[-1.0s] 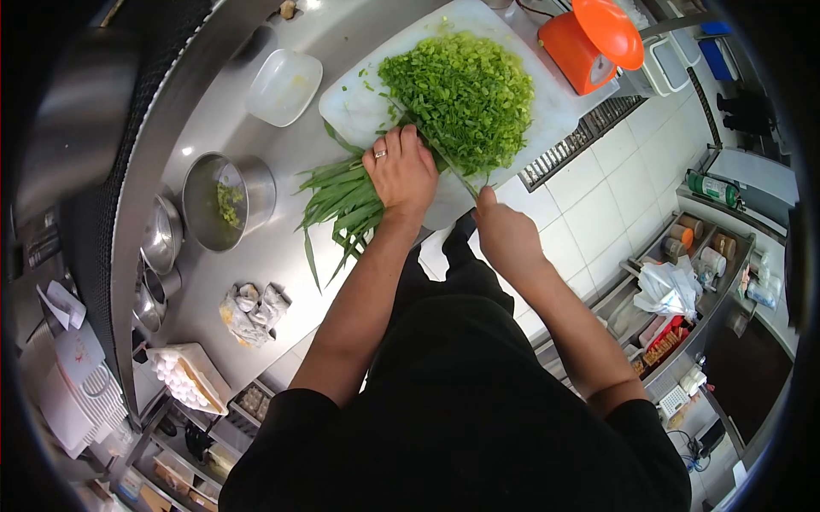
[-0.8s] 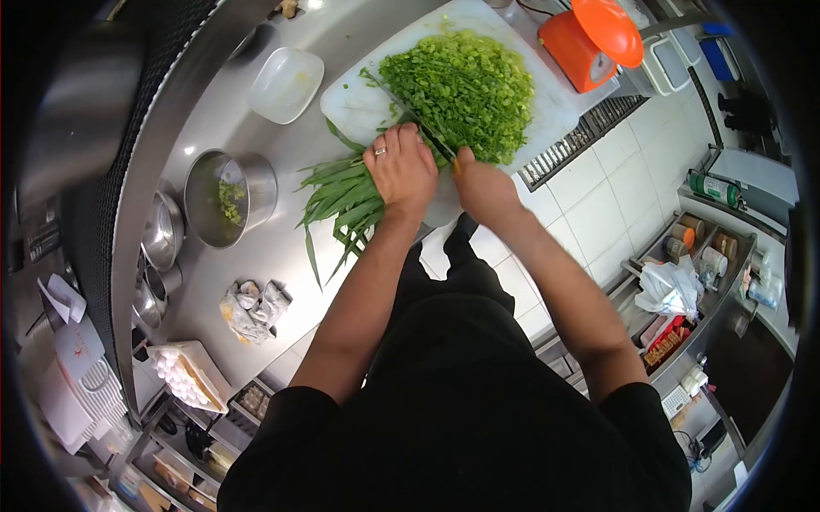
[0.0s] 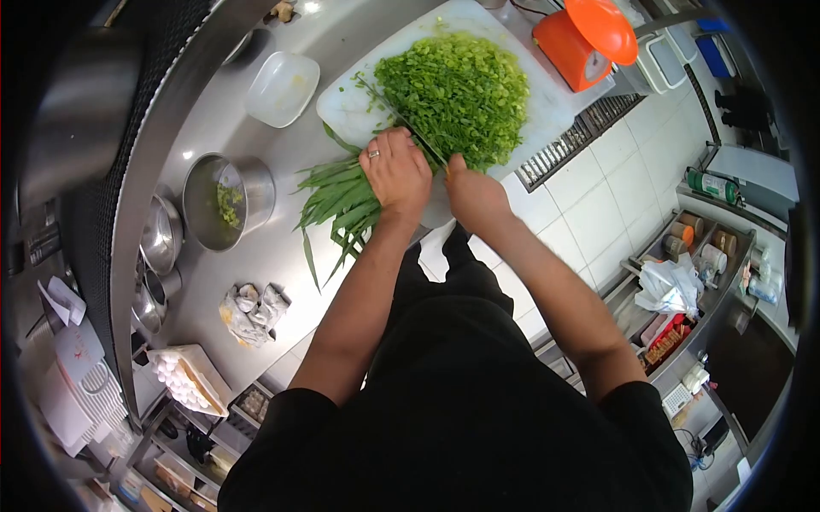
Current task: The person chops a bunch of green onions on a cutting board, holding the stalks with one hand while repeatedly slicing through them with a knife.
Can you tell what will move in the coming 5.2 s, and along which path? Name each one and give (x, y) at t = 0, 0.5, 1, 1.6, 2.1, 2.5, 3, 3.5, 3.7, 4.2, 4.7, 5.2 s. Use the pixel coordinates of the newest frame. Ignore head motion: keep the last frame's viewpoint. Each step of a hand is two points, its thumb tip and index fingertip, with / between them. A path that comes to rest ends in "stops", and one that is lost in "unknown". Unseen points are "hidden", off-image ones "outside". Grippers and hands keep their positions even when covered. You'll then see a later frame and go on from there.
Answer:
knife with yellow handle: (423, 141) (452, 179) (420, 140) (417, 150) (430, 138) (431, 135) (422, 125) (416, 124) (433, 134) (451, 163) (431, 138) (454, 169)
bunch of green onions: (355, 191) (353, 190) (352, 190) (352, 192) (356, 182) (364, 173) (373, 181) (367, 190) stops
left hand: (409, 146)/(405, 133) (407, 145)/(401, 132) (403, 147)/(400, 134) (406, 147)/(402, 136) (413, 136)/(407, 126) (417, 117)/(407, 107) (400, 129)/(390, 121) (416, 150)/(405, 135) (415, 150)/(405, 133) (417, 149)/(408, 132) (418, 147)/(413, 144) (417, 147)/(414, 140)
right hand: (449, 182)/(458, 175) (488, 232)/(496, 221) (452, 187)/(459, 176) (446, 198)/(454, 190) (459, 187)/(473, 176) (452, 182)/(471, 169) (434, 186)/(459, 165) (447, 176)/(459, 159) (465, 188)/(481, 176) (474, 215)/(489, 203) (459, 180)/(472, 172) (481, 224)/(494, 215)

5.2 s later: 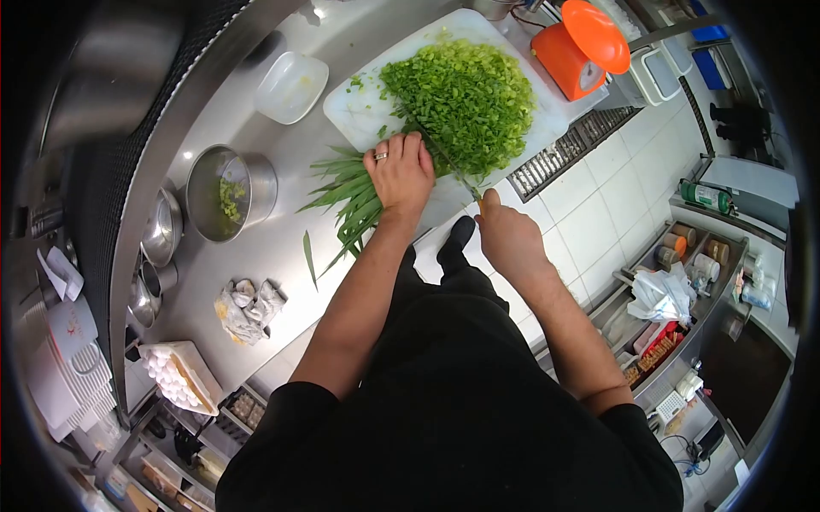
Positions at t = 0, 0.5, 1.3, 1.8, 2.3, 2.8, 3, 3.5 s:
knife with yellow handle: (456, 168) (447, 151) (435, 144) (433, 152) (449, 170) (421, 138) (430, 146) (426, 149)
right hand: (481, 221)/(493, 213) (472, 196)/(483, 187) (465, 191)/(476, 179) (455, 199)/(467, 193) (472, 215)/(483, 207) (447, 182)/(457, 174) (467, 190)/(471, 177) (449, 193)/(459, 185)

